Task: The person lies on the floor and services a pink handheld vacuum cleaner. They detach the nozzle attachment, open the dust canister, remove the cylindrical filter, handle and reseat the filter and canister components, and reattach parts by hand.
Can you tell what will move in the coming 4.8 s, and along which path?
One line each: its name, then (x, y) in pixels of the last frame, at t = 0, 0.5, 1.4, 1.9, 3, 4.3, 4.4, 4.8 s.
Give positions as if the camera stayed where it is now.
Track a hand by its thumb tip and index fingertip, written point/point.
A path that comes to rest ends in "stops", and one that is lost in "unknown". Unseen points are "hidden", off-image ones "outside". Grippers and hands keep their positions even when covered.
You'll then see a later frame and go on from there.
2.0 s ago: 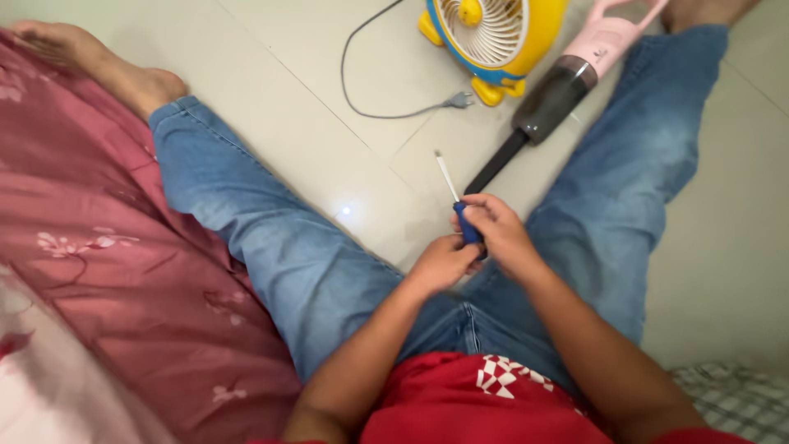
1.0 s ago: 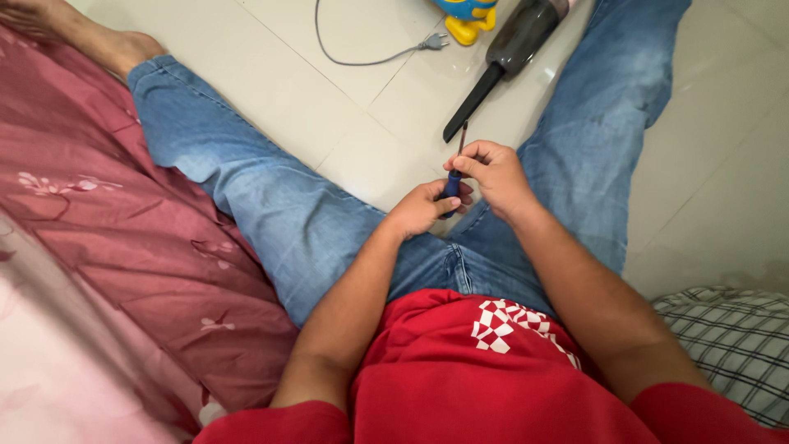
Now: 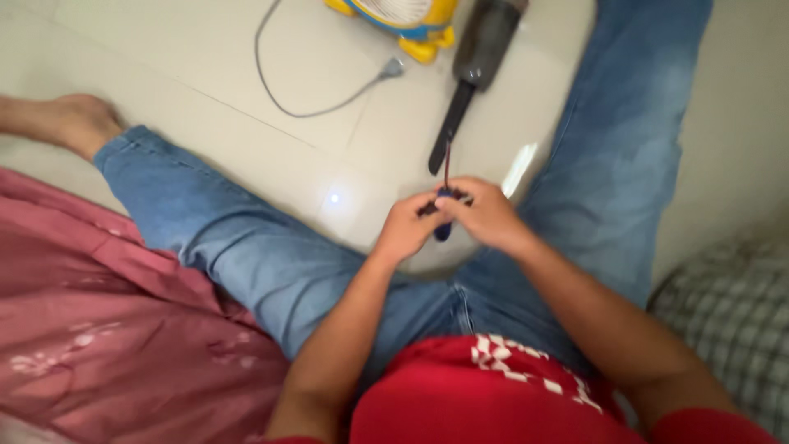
blue-handled screwdriver: (445, 191) (546, 121) (535, 163) (550, 141) stops
pink handheld vacuum body: (518, 4) outside (530, 118) (524, 104) (516, 200) (452, 246) stops
black crevice nozzle: (450, 126) (463, 124) (377, 182) (372, 172) (296, 201) (274, 149) (273, 149) (270, 161)
dark translucent dust canister: (486, 43) (500, 42) (446, 151) (445, 138) (414, 193) (380, 197) (380, 197) (378, 203)
left hand: (448, 213)/(450, 204) (461, 155)/(437, 141) (343, 201)/(348, 187) (364, 185)/(346, 168) (317, 168)/(338, 153) (386, 195)/(364, 174) (384, 197)/(363, 174) (372, 217)/(372, 175)
right hand: (445, 200)/(444, 189) (532, 117)/(542, 122) (538, 127)/(556, 114) (540, 108)/(563, 73) (538, 198)/(539, 172) (468, 235)/(470, 235) (467, 236)/(470, 236) (468, 229)/(466, 211)

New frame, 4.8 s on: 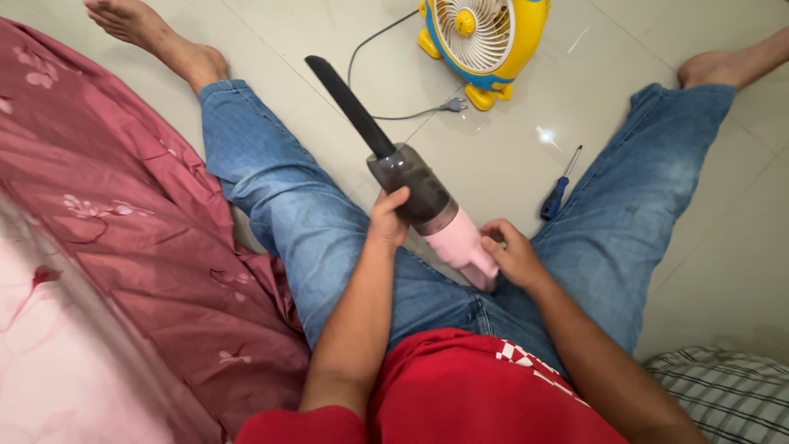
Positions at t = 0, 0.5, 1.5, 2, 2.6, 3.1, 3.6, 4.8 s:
pink handheld vacuum body: (461, 247) (493, 244) (516, 223) (518, 223) (496, 204) (499, 194) (509, 198) (509, 198)
black crevice nozzle: (350, 106) (357, 108) (357, 156) (286, 141) (431, 220) (439, 222) (443, 227) (439, 197)
dark translucent dust canister: (412, 186) (436, 186) (455, 201) (454, 195) (440, 168) (438, 160) (432, 171) (432, 171)
left hand: (406, 190)/(414, 163) (380, 181)/(396, 140) (371, 129)/(374, 164) (269, 105)/(287, 132) (449, 210)/(444, 205) (458, 222)/(457, 210) (467, 224)/(464, 213) (422, 185)/(440, 189)
right hand: (478, 241)/(480, 229) (443, 241)/(461, 183) (464, 251)/(477, 194) (461, 246)/(480, 192) (452, 221)/(474, 176) (477, 211)/(491, 178) (480, 215)/(493, 182) (460, 236)/(482, 184)

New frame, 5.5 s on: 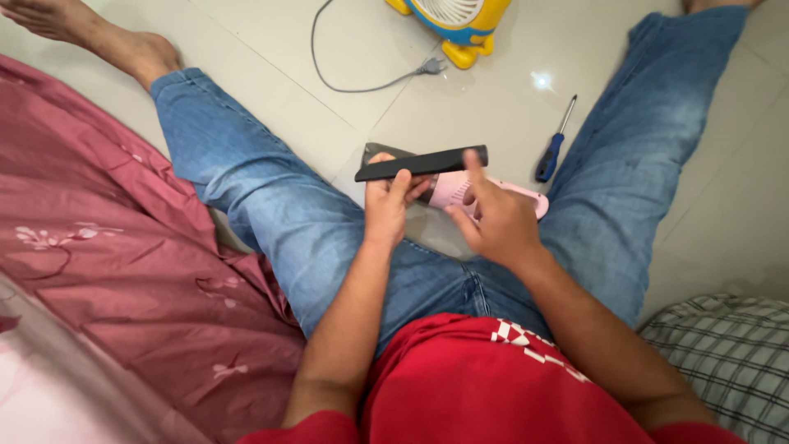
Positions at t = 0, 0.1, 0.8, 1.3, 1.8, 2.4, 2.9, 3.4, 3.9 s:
black crevice nozzle: (422, 164) (424, 164) (430, 166) (430, 176) (420, 172) (402, 166) (418, 187) (425, 194) (403, 182)
left hand: (402, 168)/(396, 160) (409, 170)/(400, 160) (427, 179)/(426, 160) (425, 182)/(428, 165) (426, 180)/(425, 159) (395, 169)/(393, 147) (403, 168)/(429, 157) (429, 177)/(432, 171) (384, 164)/(403, 156)
right hand: (453, 206)/(486, 144) (458, 200)/(505, 139) (461, 198)/(491, 142) (489, 162)/(482, 155) (432, 217)/(456, 164) (435, 227)/(460, 177) (419, 250)/(429, 180) (421, 228)/(444, 160) (421, 243)/(432, 185)

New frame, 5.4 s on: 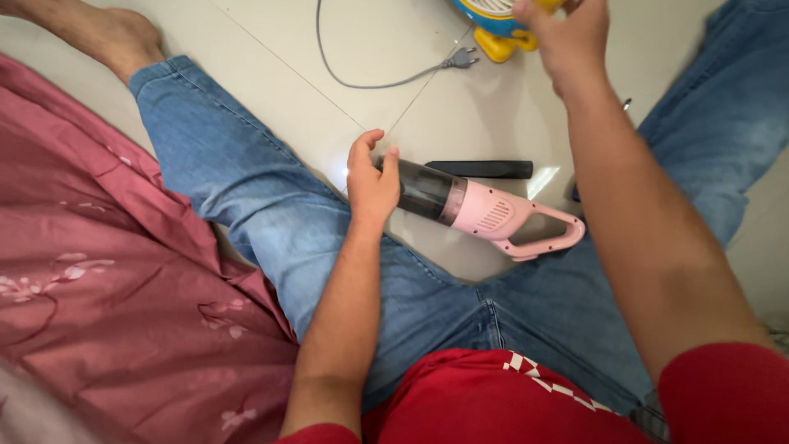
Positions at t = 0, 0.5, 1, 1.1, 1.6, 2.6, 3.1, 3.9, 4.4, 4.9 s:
pink handheld vacuum body: (505, 218) (505, 218) (505, 218) (505, 218) (503, 216) (465, 219) (441, 238) (500, 261) stops
dark translucent dust canister: (422, 191) (422, 191) (422, 191) (422, 191) (418, 190) (385, 145) (375, 150) (532, 163) (546, 173) (547, 176)
left hand: (391, 150)/(378, 133) (395, 139)/(381, 122) (374, 135)/(354, 114) (339, 142)/(314, 122) (307, 212)/(291, 212) (414, 179)/(411, 162) (390, 197)/(410, 168) (513, 233)/(505, 195) (537, 240)/(512, 215) (535, 247)/(499, 204)

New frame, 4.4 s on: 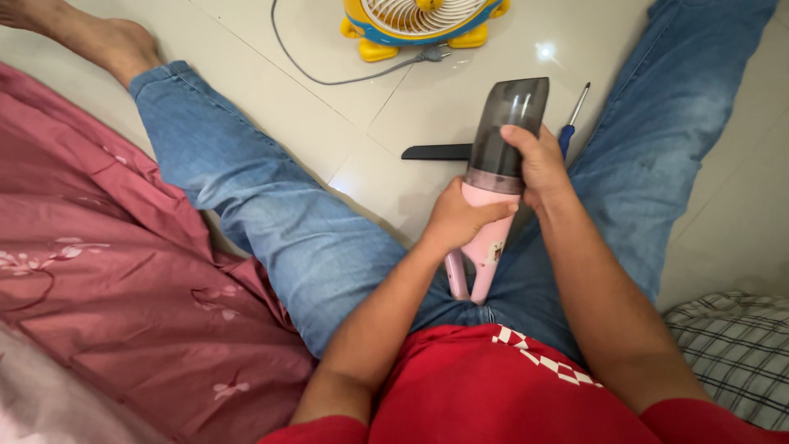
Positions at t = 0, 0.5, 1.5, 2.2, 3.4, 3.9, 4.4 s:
pink handheld vacuum body: (486, 232) (482, 232) (413, 150) (365, 162) (344, 160) (356, 163) (357, 164)
black crevice nozzle: (444, 152) (444, 152) (444, 152) (444, 152) (471, 141) (530, 95) (536, 100)
dark translucent dust canister: (508, 133) (508, 134) (535, 143) (453, 207) (431, 203) (437, 209) (439, 210)
left hand: (510, 208)/(487, 189) (509, 214)/(475, 181) (342, 152)/(345, 153) (340, 164)/(368, 142) (323, 164)/(349, 147) (334, 164)/(355, 147) (332, 164)/(359, 149)
right hand: (504, 129)/(503, 119) (492, 141)/(503, 118) (597, 139)/(553, 127) (484, 220)/(472, 199) (490, 173)/(502, 156) (522, 138)/(550, 129) (527, 138)/(551, 123)

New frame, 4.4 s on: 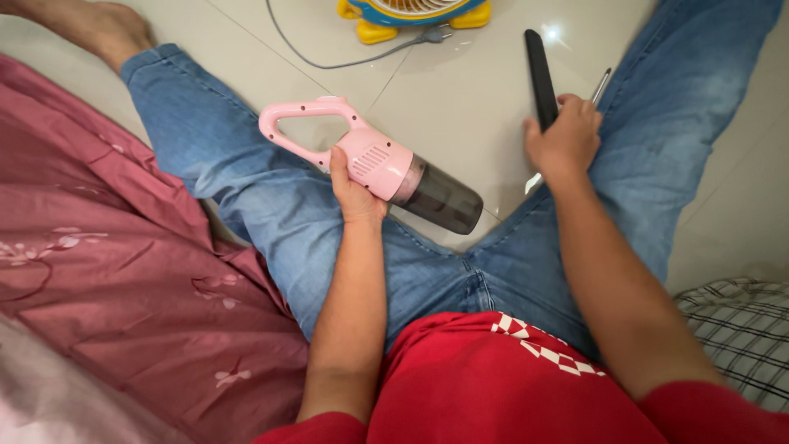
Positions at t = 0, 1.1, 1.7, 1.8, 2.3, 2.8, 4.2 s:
pink handheld vacuum body: (355, 150) (363, 142) (369, 144) (368, 144) (367, 142) (347, 139) (344, 138)
dark translucent dust canister: (440, 197) (434, 199) (436, 198) (433, 197) (435, 197) (431, 200) (478, 169)
left hand: (330, 150)/(358, 135) (355, 137)/(359, 128) (363, 139)/(362, 130) (361, 139)/(361, 130) (361, 137)/(357, 128) (325, 133)/(347, 123) (357, 134)/(310, 146)
right hand: (531, 121)/(557, 106) (448, 239)/(446, 193) (433, 231)/(446, 172) (431, 229)/(447, 171) (433, 228)/(446, 169) (442, 237)/(447, 178) (456, 206)/(485, 141)

